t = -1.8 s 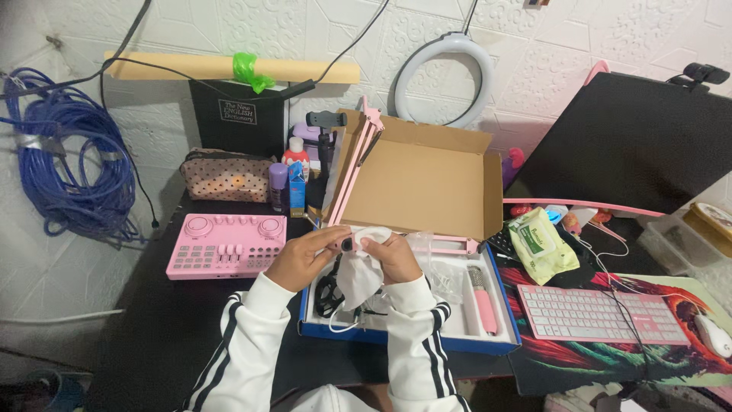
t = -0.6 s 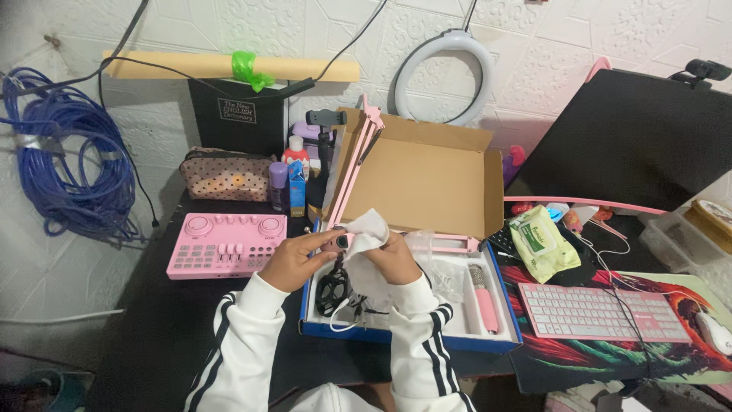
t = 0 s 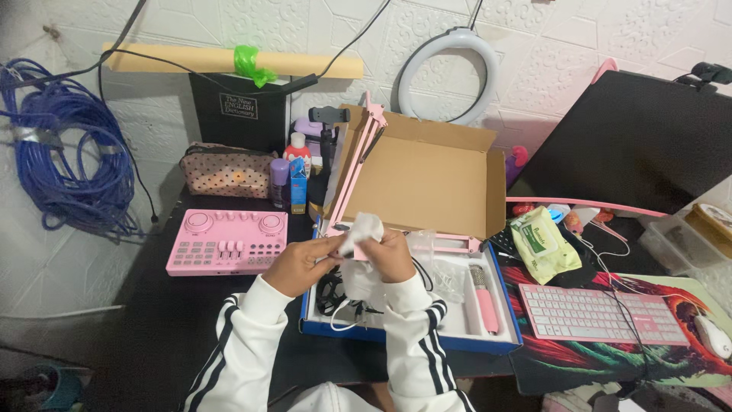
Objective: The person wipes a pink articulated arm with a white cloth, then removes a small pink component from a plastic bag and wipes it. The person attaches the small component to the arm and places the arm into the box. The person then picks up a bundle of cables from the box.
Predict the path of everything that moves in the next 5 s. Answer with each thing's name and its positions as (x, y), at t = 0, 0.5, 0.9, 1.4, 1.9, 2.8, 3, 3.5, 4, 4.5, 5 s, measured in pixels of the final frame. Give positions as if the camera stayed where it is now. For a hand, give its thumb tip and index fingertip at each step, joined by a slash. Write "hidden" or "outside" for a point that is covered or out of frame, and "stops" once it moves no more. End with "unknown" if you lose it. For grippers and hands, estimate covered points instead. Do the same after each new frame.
white cloth wipe: (363, 252) (373, 238) (389, 229) (332, 255) (332, 278) (338, 270) (343, 269) (344, 261) (354, 252) stops
small pink desk clamp: (351, 247) (323, 222) (320, 221) (330, 222) (341, 235) (343, 234) (341, 230) (337, 229) (349, 228) (340, 232) (337, 233)
left hand: (337, 261)/(346, 236) (320, 231)/(326, 218) (317, 229)/(323, 215) (322, 233)/(329, 220) (327, 240)/(343, 231) (329, 239)/(344, 227) (330, 239)/(344, 229) (327, 236)/(338, 224) (340, 242)/(338, 222) (329, 239)/(338, 227) (324, 235)/(339, 224)
right hand: (358, 239)/(352, 232) (395, 227)/(382, 216) (409, 226)/(396, 208) (351, 254)/(345, 236) (338, 281)/(330, 267) (342, 272)/(337, 250) (347, 270)/(338, 254) (346, 258)/(343, 245) (353, 240)/(351, 229) (356, 242)/(346, 236) (365, 239)/(349, 229)

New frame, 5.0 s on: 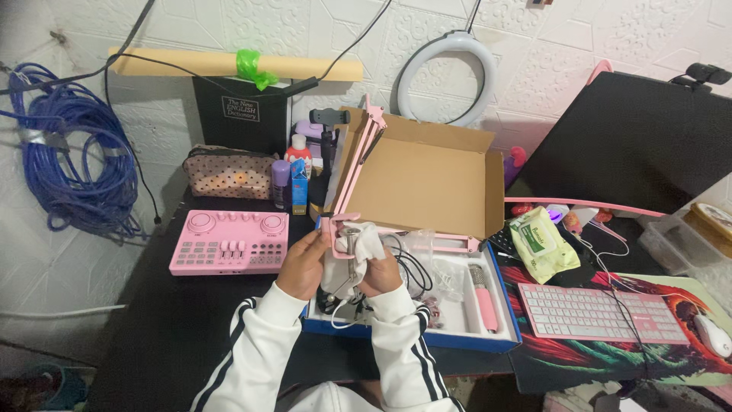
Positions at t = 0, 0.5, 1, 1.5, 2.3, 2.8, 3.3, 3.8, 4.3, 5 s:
white cloth wipe: (359, 253) (349, 255) (359, 250) (357, 253) (354, 266) (336, 270) (334, 284) (338, 266) (325, 286) (338, 279)
small pink desk clamp: (339, 233) (346, 227) (345, 231) (342, 233) (323, 218) (329, 219) (328, 221) (310, 214) (318, 216) (329, 227)
left hand: (326, 235)/(341, 225) (341, 239)/(342, 224) (336, 243)/(339, 232) (334, 241)/(338, 230) (311, 223)/(322, 208) (317, 227)/(329, 211) (320, 227)/(329, 212) (295, 220)/(308, 202) (308, 226)/(315, 220) (327, 240)/(321, 222)
right hand: (367, 239)/(351, 229) (359, 241)/(354, 229) (368, 231)/(354, 214) (360, 246)/(355, 229) (358, 250)/(351, 248) (352, 242)/(338, 236) (361, 236)/(341, 234) (371, 232)/(355, 222) (353, 240)/(337, 238) (355, 240)/(345, 228)

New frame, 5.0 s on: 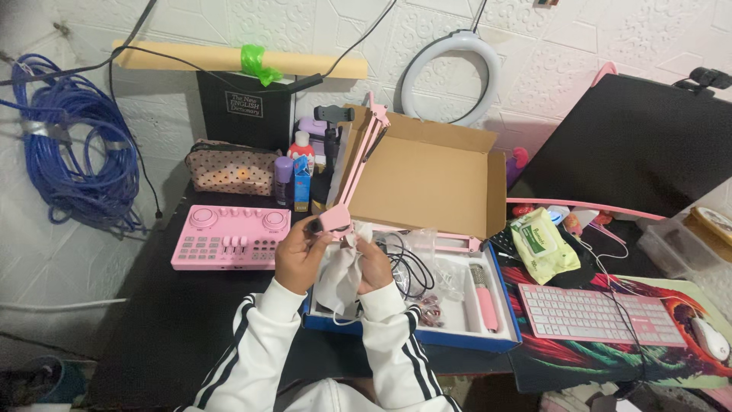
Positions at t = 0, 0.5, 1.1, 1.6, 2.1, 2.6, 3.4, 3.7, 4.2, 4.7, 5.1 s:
white cloth wipe: (340, 275) (336, 279) (329, 288) (343, 277) (453, 186) (474, 210) (460, 270) stops
small pink desk clamp: (332, 223) (339, 228) (330, 224) (311, 220) (273, 206) (290, 211) (317, 208) (368, 197) (405, 192) (449, 201) (468, 214)
pink articulated microphone arm: (356, 180) (356, 180) (356, 180) (356, 180) (356, 180) (356, 180) (356, 180) (356, 180) (356, 180) (357, 169) (358, 165)
left hand: (329, 236)/(324, 217) (334, 242)/(325, 222) (324, 238)/(313, 219) (311, 233)/(297, 216) (274, 219)/(270, 208) (285, 222)/(285, 210) (313, 213)/(316, 202) (363, 204)/(367, 193) (399, 195)/(404, 185) (371, 173)/(353, 147) (379, 152)/(365, 156)
right hand: (357, 237)/(346, 225) (355, 231)/(343, 238) (345, 240)/(328, 249) (340, 262)/(335, 272) (455, 179)/(456, 164) (478, 192)/(484, 191) (439, 231)/(441, 218) (389, 217)/(388, 202) (407, 213)/(410, 199) (447, 220)/(451, 206) (465, 233)/(469, 217)

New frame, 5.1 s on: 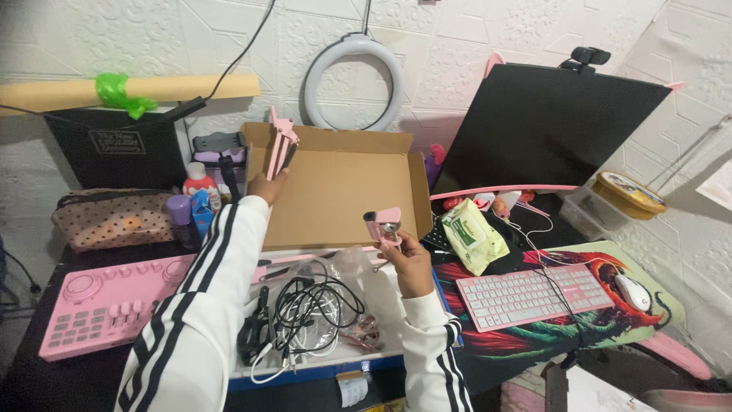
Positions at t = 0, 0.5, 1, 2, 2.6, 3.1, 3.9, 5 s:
small pink desk clamp: (384, 227) (407, 227) (426, 226) (392, 215) (376, 210) (378, 221) (377, 260) (328, 268)
pink articulated microphone arm: (268, 190) (276, 175) (209, 141) outside outside (44, 216) (168, 248) (148, 251)
left hand: (290, 172)/(277, 179) (306, 160)/(285, 155) (306, 114)/(272, 77) (107, 60)/(89, 23) (117, 152)/(152, 85) (195, 245)/(230, 209) (245, 276)/(281, 253) (234, 268)/(259, 265)
right hand: (384, 247)/(387, 229) (405, 247)/(408, 231) (427, 243)/(428, 227) (391, 237)/(388, 224) (379, 234)/(369, 227) (376, 243)/(367, 242) (370, 279)/(354, 262) (323, 287)/(316, 278)

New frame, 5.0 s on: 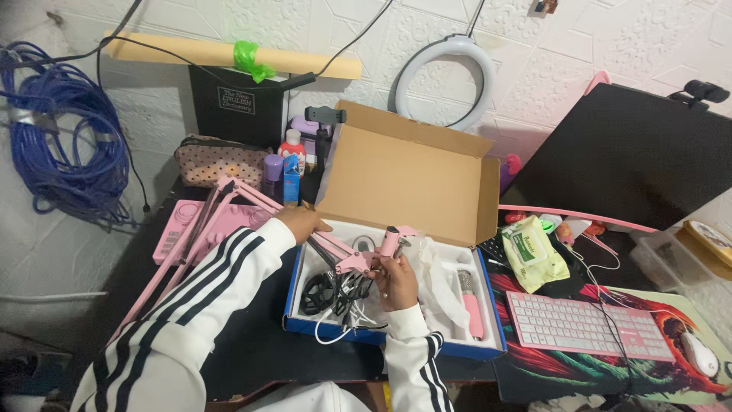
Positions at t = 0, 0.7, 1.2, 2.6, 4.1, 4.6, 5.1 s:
small pink desk clamp: (393, 243) (389, 244) (390, 247) (393, 258) (368, 267) (361, 269) (357, 268)
pink articulated microphone arm: (246, 195) (244, 199) (242, 201) (223, 95) (275, 65) (298, 69) (295, 71)
left hand: (311, 225)/(331, 228) (300, 235)/(320, 230) (305, 257)/(292, 252) (305, 192)/(293, 182) (316, 179)/(307, 155) (326, 182)/(319, 170) (324, 179)/(313, 170)
right hand: (386, 258)/(381, 249) (382, 260)/(377, 253) (382, 261)/(377, 254) (387, 278)/(394, 271) (374, 285)/(378, 273) (367, 285)/(366, 277) (363, 283)/(360, 275)

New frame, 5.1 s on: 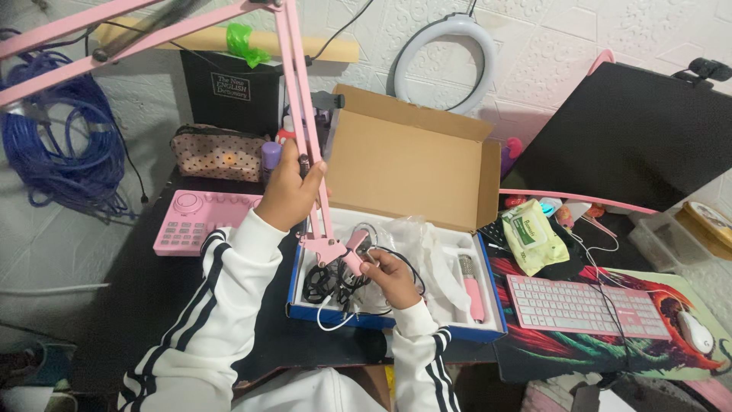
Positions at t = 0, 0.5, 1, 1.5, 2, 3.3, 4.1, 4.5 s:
small pink desk clamp: (358, 253) (356, 247) (353, 250) (342, 252) (336, 250) (317, 252) (327, 247) (324, 248)
pink articulated microphone arm: (289, 51) (284, 50) (279, 50) (280, 55) (301, 58) (235, 62) (202, 65) (206, 63)
left hand: (323, 164)/(311, 154) (319, 163)/(297, 136) (325, 162)/(300, 145) (325, 163)/(296, 145) (323, 154)/(335, 144) (336, 196)/(327, 188) (335, 208)/(337, 208) (328, 208)/(325, 206)
right hand: (364, 268)/(361, 260) (361, 264)/(369, 244) (338, 251)/(365, 213) (336, 242)/(340, 216) (336, 237)/(336, 217) (320, 261)/(321, 257) (328, 248)/(325, 242) (322, 252)/(322, 244)

